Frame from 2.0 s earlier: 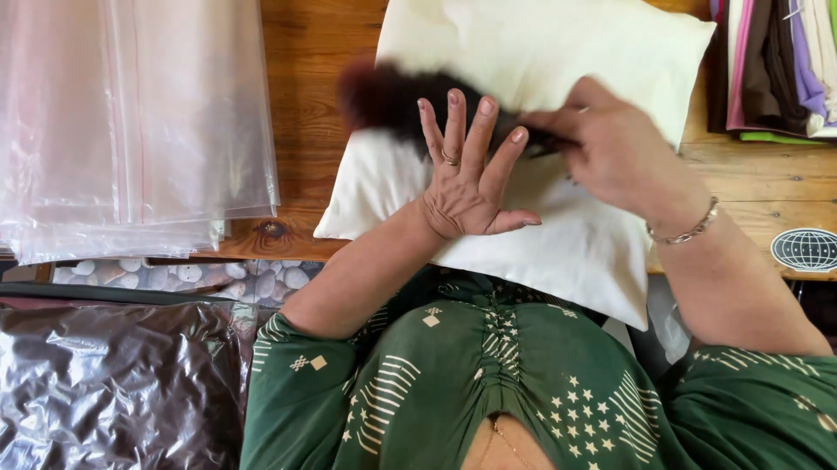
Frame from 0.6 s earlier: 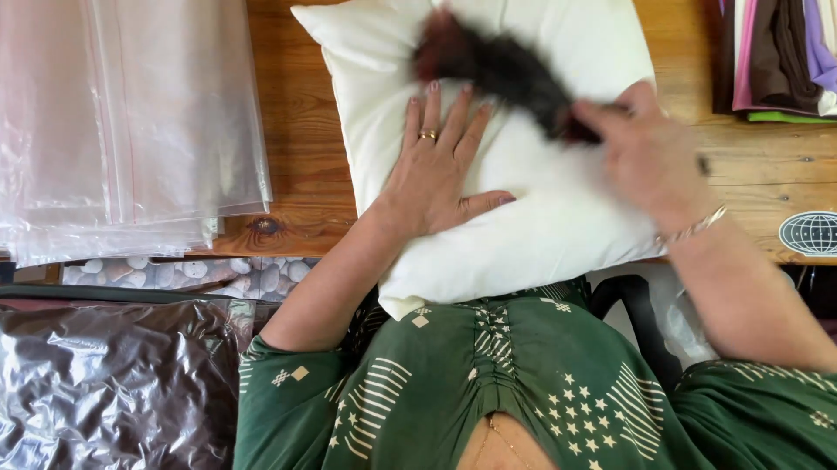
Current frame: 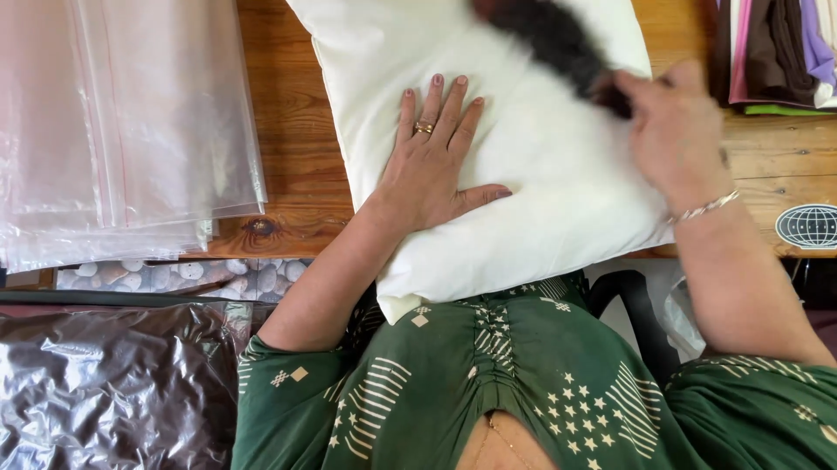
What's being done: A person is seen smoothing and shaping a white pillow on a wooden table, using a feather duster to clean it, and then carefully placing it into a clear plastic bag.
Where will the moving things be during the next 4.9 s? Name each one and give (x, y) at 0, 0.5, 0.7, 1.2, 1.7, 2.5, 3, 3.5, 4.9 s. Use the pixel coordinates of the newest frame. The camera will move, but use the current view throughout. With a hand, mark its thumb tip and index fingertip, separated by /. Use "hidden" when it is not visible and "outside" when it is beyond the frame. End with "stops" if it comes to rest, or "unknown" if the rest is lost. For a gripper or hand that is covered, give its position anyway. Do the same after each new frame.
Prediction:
white pillow: (497, 117) (495, 123) (512, 115) (515, 94) (520, 67) (536, 73) (528, 73) (504, 85) (459, 103)
dark feather duster: (575, 59) (599, 101) (603, 113) (556, 92) (449, 135) (625, 80) (553, 126) (557, 110) (636, 18)
left hand: (508, 189)/(479, 98) (470, 241)/(481, 162) (457, 201)/(463, 140) (499, 190)/(461, 138) (489, 170)/(498, 130) (497, 144)/(474, 81) (486, 164)/(455, 141) (557, 162)/(491, 53) (506, 189)/(464, 90)
right hand: (646, 109)/(617, 76) (619, 184)/(639, 139) (656, 172)/(676, 153) (631, 115)/(617, 94) (533, 164)/(504, 138) (640, 161)/(660, 116) (608, 180)/(596, 143) (599, 193)/(581, 143) (671, 51)/(674, 41)

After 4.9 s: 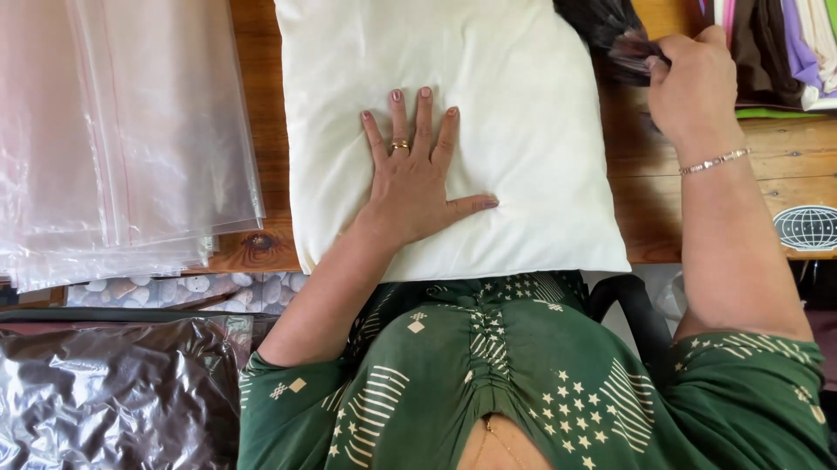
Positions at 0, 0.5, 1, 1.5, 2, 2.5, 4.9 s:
white pillow: (447, 117) (456, 124) (460, 130) (463, 132) (510, 116) stops
dark feather duster: (615, 33) (490, 38) (524, 109) (646, 102) stops
clear zip plastic bag: (170, 111) (170, 111) (170, 111) (170, 111) (170, 111) (170, 111) (133, 186)
left hand: (495, 201)/(452, 105) (499, 205)/(481, 117) (506, 199)/(482, 117) (413, 139)/(350, 84) (451, 121)/(389, 54) (444, 149)/(395, 84) (131, 138)/(103, 87)
right hand: (657, 61)/(659, 52) (556, 59)/(538, 48) (600, 159)/(577, 130) (562, 215)/(591, 173) (622, 198)/(675, 133) (611, 171)/(666, 112) (482, 214)/(471, 158)

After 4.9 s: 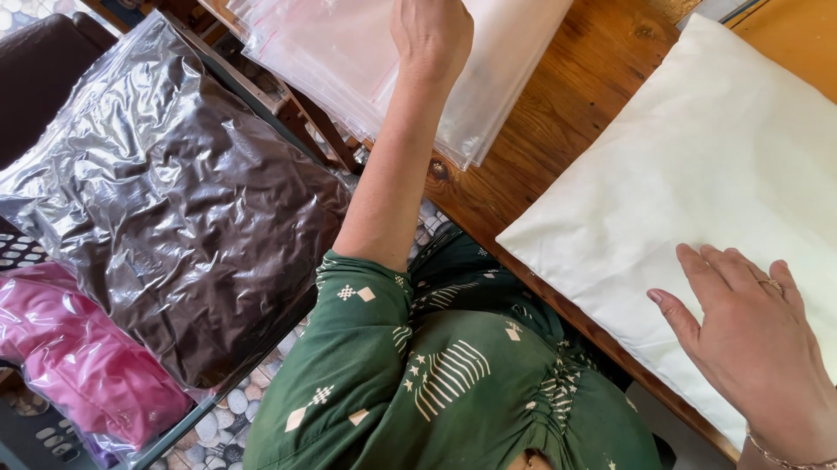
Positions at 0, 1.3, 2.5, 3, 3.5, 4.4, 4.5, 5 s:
white pillow: (719, 222) (719, 222) (709, 289) (754, 345) (801, 403) (774, 359) (774, 352) (795, 277)
clear zip plastic bag: (451, 59) (652, 123) (650, 136) (721, 170) (713, 190) (731, 178) (741, 183) (779, 169)
clear zip plastic bag: hidden (540, 103) (560, 123) stops
left hand: (427, 16)/outside (696, 160)/(686, 135) (680, 152)/(716, 119) (746, 234)/(826, 202) (708, 204)/(745, 199) (724, 183)/(818, 160) (722, 227)/(826, 223) (699, 240)/(784, 206)
right hand: (660, 300)/(685, 251) (824, 147)/(798, 152) (638, 336)/(766, 283) unknown

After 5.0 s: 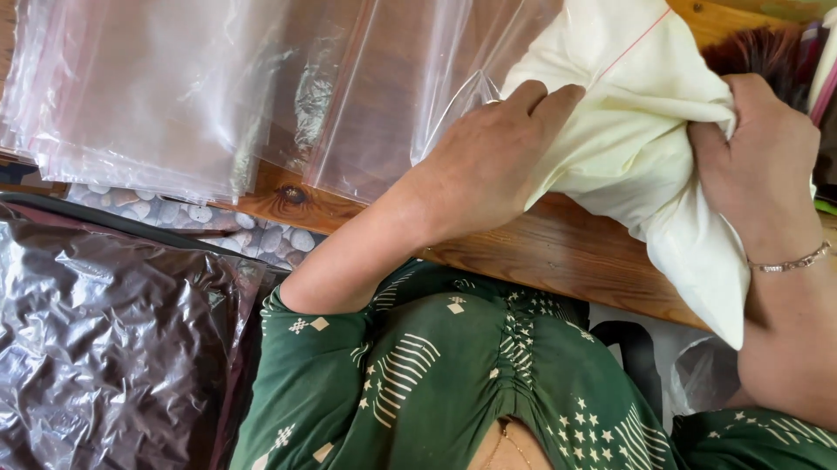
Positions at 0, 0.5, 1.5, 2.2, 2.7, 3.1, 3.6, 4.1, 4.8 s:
white pillow: (654, 137) (672, 142) (646, 139) (690, 127) (687, 156) (685, 177) (675, 164) (631, 188) (608, 159)
clear zip plastic bag: (536, 72) (501, 65) (542, 73) (625, 75) (573, 86) (534, 93) (553, 81) (505, 105) (475, 88)
clear zip plastic bag: (379, 98) (379, 98) (379, 98) (390, 82) (396, 76) stops
left hand: (521, 164)/(573, 98) (494, 126)/(475, 102) (541, 161)/(553, 111) (489, 92)/(492, 49) (482, 76)/(462, 52) (361, 28)/(353, 19) (586, 145)/(584, 42) (686, 191)/(692, 65) (637, 129)/(639, 43)
right hand: (706, 111)/(718, 98) (720, 109)/(739, 128) (656, 127)/(643, 72) (719, 103)/(755, 61) unknown

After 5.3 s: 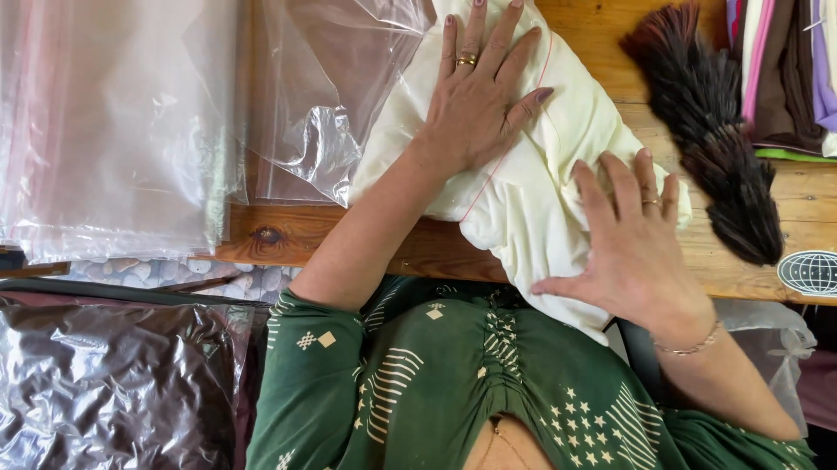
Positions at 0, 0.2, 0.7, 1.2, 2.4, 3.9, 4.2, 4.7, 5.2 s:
white pillow: (523, 157) (509, 148) (531, 157) (497, 134) (503, 122) (520, 104) (584, 125) (585, 136) (609, 171)
clear zip plastic bag: (405, 98) (398, 96) (386, 102) (424, 93) (417, 91) (506, 98) (556, 105) (560, 114) (569, 155)
left hand: (549, 90)/(534, 31) (558, 83)/(539, 18) (531, 36)/(541, 53) (617, 102)/(609, 125) (604, 117)/(589, 43) (447, 143)/(439, 114) (486, 172)/(382, 118) (594, 164)/(584, 90) (644, 246)/(648, 165)
right hand: (531, 296)/(580, 162) (582, 205)/(596, 179) (584, 217)/(554, 217) (570, 201)/(545, 189) (559, 163)/(640, 68) (716, 74)/(727, 86) (737, 116)/outside (668, 181)/(714, 167) (763, 161)/(765, 151)

